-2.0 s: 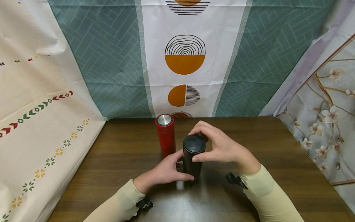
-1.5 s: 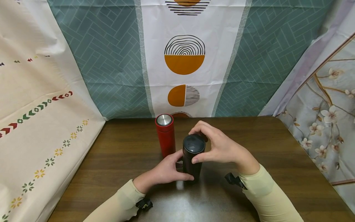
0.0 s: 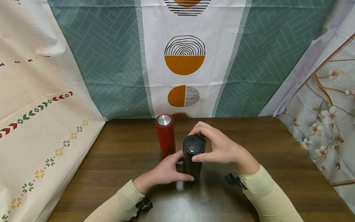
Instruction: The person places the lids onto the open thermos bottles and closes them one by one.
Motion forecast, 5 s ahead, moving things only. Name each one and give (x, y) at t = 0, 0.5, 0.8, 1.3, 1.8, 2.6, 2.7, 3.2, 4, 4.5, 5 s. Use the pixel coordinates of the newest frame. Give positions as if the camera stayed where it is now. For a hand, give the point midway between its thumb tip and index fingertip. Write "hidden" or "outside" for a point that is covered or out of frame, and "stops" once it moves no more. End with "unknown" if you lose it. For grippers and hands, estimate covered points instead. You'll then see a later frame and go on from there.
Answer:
right hand: (189, 149) (189, 150) (187, 149) (188, 149) (188, 150) (186, 146) stops

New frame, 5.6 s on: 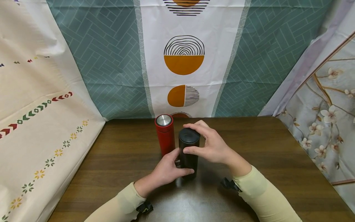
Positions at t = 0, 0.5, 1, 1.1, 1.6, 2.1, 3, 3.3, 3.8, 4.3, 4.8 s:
black thermos bottle: (189, 162) (187, 161) (188, 162) (188, 162) (190, 167) (191, 170) (190, 165) (189, 164) (188, 162) (186, 160) (188, 163)
black thermos lid: (189, 136) (187, 135) (187, 136) (187, 137) (191, 143) (192, 146) (191, 142) (189, 140) stops
left hand: (190, 161) (190, 158) (190, 161) (189, 161) (191, 166) (191, 169) (190, 166) (191, 164) (190, 161) (188, 157) (190, 163)
right hand: (182, 139) (181, 136) (182, 138) (183, 139) (185, 146) (185, 149) (183, 146) (182, 144) (180, 141) (178, 137) (181, 140)

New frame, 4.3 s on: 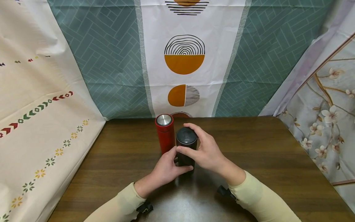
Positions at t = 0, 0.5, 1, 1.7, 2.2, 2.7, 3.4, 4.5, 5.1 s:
black thermos bottle: (186, 160) (188, 162) (192, 174) (192, 172) (190, 166) (189, 163) (189, 161) (197, 146) (201, 140)
black thermos lid: (186, 136) (189, 137) (193, 147) (194, 145) (191, 141) (189, 139) (189, 136) (200, 124) (204, 119)
left hand: (189, 157) (190, 163) (192, 175) (191, 174) (190, 168) (190, 163) (191, 161) (199, 148) (203, 142)
right hand: (179, 137) (181, 139) (186, 150) (187, 149) (184, 145) (182, 142) (183, 139) (193, 127) (198, 121)

